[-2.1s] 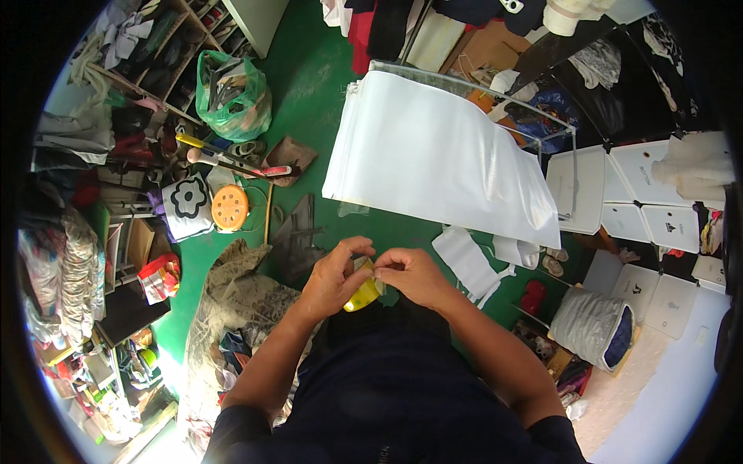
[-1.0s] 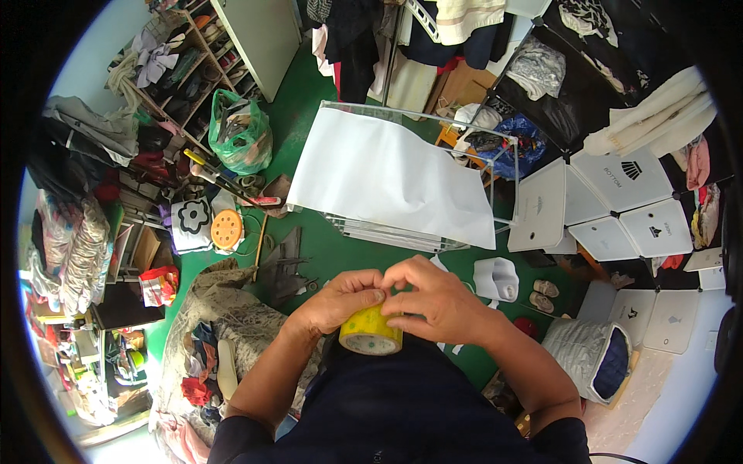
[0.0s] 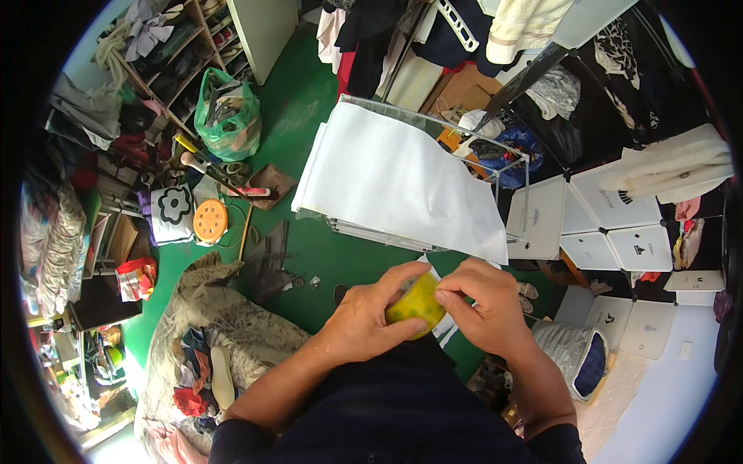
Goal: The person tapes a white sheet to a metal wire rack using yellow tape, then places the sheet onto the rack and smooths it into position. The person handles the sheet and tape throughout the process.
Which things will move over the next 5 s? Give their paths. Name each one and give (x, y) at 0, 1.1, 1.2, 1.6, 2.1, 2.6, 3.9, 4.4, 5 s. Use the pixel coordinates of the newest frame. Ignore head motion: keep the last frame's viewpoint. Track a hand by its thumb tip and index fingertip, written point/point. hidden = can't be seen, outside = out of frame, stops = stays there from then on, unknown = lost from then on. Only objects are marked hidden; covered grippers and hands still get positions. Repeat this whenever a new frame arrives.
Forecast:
yellow tape roll: (414, 305) (572, 226) (572, 226) (561, 236) (498, 237) (482, 247) (460, 272) (461, 273) hidden
large white sheet: (395, 183) (395, 183) (395, 183) (395, 183) (395, 183) (395, 183) (395, 183) (408, 192) (407, 191)
clear tape strip: hidden hidden hidden hidden (530, 193) (501, 211) (496, 220) stops
left hand: (416, 324)/(420, 264) (623, 283)/(626, 259) (623, 280)/(625, 257) (592, 275)/(594, 254) (506, 256)/(510, 239) (491, 260)/(492, 248) (468, 286)/(473, 270) (468, 286)/(474, 269) unknown
right hand: (442, 295)/(445, 292) (632, 289)/(635, 288) (629, 288)/(632, 285) (630, 271)/(632, 270) (532, 204)/(531, 202) (501, 214)/(499, 216) (496, 220)/(499, 220) stops

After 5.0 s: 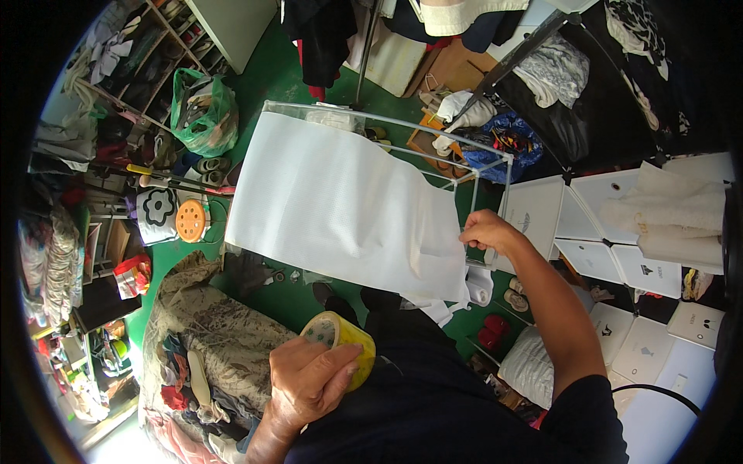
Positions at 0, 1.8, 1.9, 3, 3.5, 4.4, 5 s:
yellow tape roll: hidden (339, 349) (339, 349) (348, 336) (365, 338) (377, 386) (333, 343)
clear tape strip: hidden hidden hidden hidden (412, 363) (446, 237) (455, 187)
right hand: (462, 240)/(467, 236) (465, 223)/(466, 226) (466, 223)/(468, 226) (394, 341)/(395, 331) (434, 364)/(437, 356) (558, 461)/(580, 449) (468, 189)/(468, 188)

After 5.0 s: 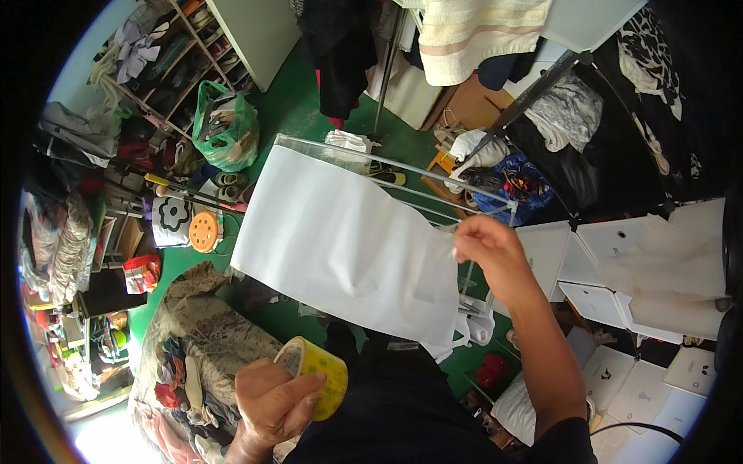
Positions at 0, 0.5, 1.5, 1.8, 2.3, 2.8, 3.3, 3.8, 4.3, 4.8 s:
yellow tape roll: (311, 377) (316, 376) (320, 378) (320, 379) stops
clear tape strip: (447, 241) (442, 219) (436, 213) (436, 214) (434, 214) (422, 204) stops
left hand: (317, 392)/(319, 380) (320, 383)/(324, 373) (326, 384)/(329, 372) stops
right hand: (459, 244)/(460, 242) (448, 222)/(450, 222) (442, 218)/(442, 212) (443, 215)/(443, 216) (437, 210)/(434, 209) (428, 205)/(426, 204) (426, 207)/(424, 206) (424, 210)/(424, 210) (419, 213)/(422, 211) (419, 217)/(422, 211)

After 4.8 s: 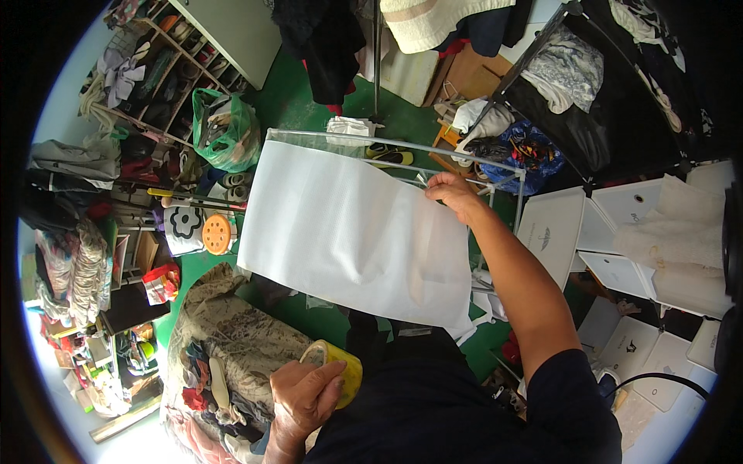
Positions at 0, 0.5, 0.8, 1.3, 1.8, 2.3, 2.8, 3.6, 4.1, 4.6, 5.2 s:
yellow tape roll: (332, 374) (331, 372) (331, 372) (330, 373) (330, 374) (328, 377) (328, 375) (327, 373) (329, 367) (277, 338) (207, 305)
large white sheet: (355, 234) (355, 234) (356, 234) (356, 233) (355, 234) (355, 234) (356, 233) (359, 232) (348, 217) stops
left hand: (339, 378)/(340, 364) (337, 376)/(340, 364) (337, 377)/(339, 365) (337, 376)/(339, 364) (336, 379)/(338, 367) (334, 381)/(337, 370) (334, 380)/(336, 368) (335, 377)/(336, 365) (335, 367)/(336, 353) (286, 341)/(288, 325) (215, 327)/(211, 294)
right hand: (425, 195)/(427, 188) (426, 192)/(428, 189) (424, 195)/(427, 190) (423, 196)/(428, 187) (430, 197)/(430, 176) (436, 192)/(434, 171) (422, 189)/(426, 167) (446, 198)/(436, 174) (381, 310)/(371, 276) (296, 336)/(292, 325) (212, 307)/(204, 303)

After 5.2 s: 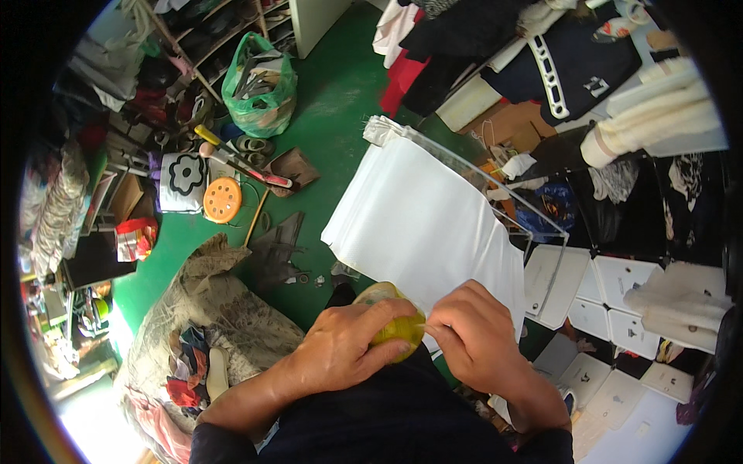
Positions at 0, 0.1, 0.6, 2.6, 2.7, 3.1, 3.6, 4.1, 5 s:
yellow tape roll: (389, 321) (367, 316) (272, 365) (286, 307) stops
clear tape strip: (424, 327) (409, 331) hidden (340, 192) (341, 192) (343, 193) (350, 194) (358, 200) (357, 200)
left hand: (401, 346)/(408, 310) (386, 341)/(388, 310) (298, 426)/(298, 436) (287, 299)/(290, 296) stops
right hand: (432, 327)/(437, 324) (423, 332)/(426, 330) outside (343, 185)/(334, 190) (344, 183)/(333, 189) (346, 184)/(337, 189) (353, 184)/(344, 190) (361, 190)/(353, 197) (361, 189)/(355, 199)

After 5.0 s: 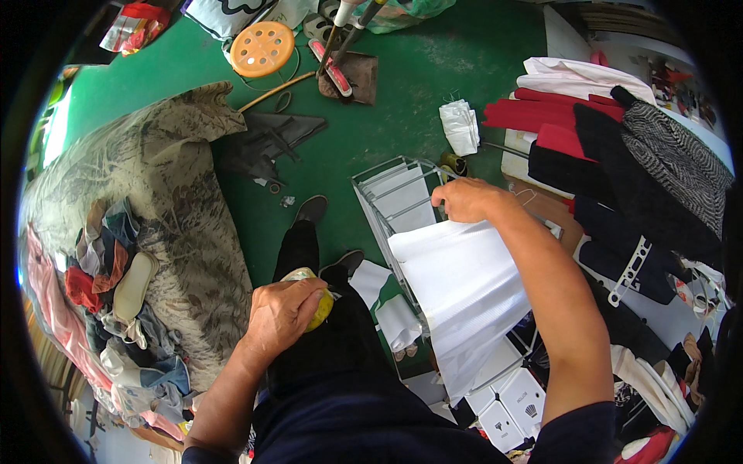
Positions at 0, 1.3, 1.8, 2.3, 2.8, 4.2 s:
yellow tape roll: (308, 298) (359, 190) (392, 209) (391, 214) (388, 212) (429, 383)
large white sheet: (463, 288) (463, 282) (468, 284) (467, 286) (460, 284) (511, 323)
clear tape strip: (441, 212) (450, 196) (465, 190) (460, 192) (458, 192) hidden
left hand: (319, 293)/(320, 285) (426, 195)/(422, 181) (446, 211)/(436, 205) (448, 213)/(436, 208) (446, 208)/(428, 204) (429, 384)/(460, 359)
right hand: (459, 210)/(437, 205) (479, 195)/(458, 187) (488, 184)/(471, 173) (479, 200)/(468, 181) (482, 190)/(474, 180) (457, 367)/(464, 372)

